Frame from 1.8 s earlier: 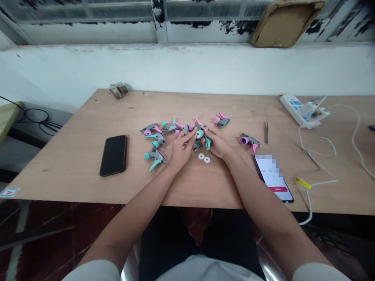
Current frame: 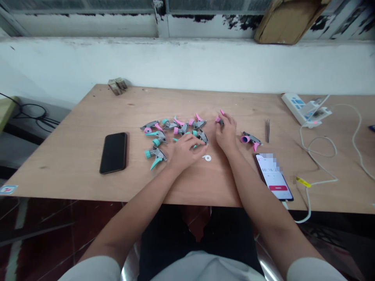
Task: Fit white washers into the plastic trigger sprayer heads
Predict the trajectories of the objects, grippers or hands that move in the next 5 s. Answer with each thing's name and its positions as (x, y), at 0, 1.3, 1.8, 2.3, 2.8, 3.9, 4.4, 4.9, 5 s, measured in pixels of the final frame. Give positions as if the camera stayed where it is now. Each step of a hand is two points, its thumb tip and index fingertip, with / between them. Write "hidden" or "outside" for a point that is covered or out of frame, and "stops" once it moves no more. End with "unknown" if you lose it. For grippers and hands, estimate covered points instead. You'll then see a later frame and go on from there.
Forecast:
pink and grey trigger sprayer head: (221, 119) (203, 130) (197, 134) (197, 132) (196, 133) (207, 124) stops
pink and grey trigger sprayer head: (250, 140) (250, 140) (250, 140) (250, 140) (250, 140) (250, 140) (217, 135) (207, 140) (204, 141)
white washer: (203, 156) (194, 133) (195, 134) (197, 133) (196, 134) hidden hidden hidden hidden
white washer: (208, 158) (208, 158) (208, 158) (208, 158) (208, 158) (208, 158) (206, 157) (204, 141) (203, 139)
left hand: (205, 146)/(204, 145) (192, 133)/(190, 125) (195, 135)/(194, 132) (195, 136)/(194, 132) (195, 137)/(195, 134) (210, 161)/(210, 157) (208, 160)/(210, 158) (203, 142)/(204, 135) (202, 140)/(201, 135)
right hand: (217, 125)/(216, 118) (195, 135)/(199, 125) (195, 136)/(190, 129) (198, 134)/(194, 127) (197, 135)/(191, 129) (224, 134)/(229, 124) (214, 138)/(211, 128) unknown

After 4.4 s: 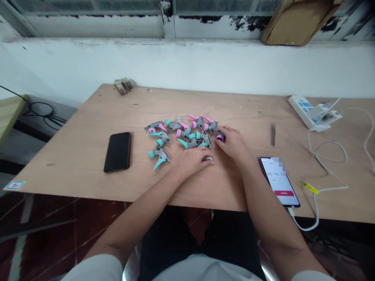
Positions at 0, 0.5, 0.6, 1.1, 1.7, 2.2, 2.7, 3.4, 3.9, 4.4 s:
pink and grey trigger sprayer head: (221, 137) (213, 141) (210, 143) (208, 146) (212, 143) (210, 144) (211, 142) (210, 143) (210, 143) (229, 133)
white washer: (210, 158) (208, 142) (207, 141) (205, 142) (209, 139) (207, 139) (208, 138) (208, 138) hidden hidden
left hand: (212, 161)/(214, 159) (208, 144)/(209, 136) (206, 142)/(205, 137) (206, 140)/(202, 140) (206, 143)/(206, 139) stops

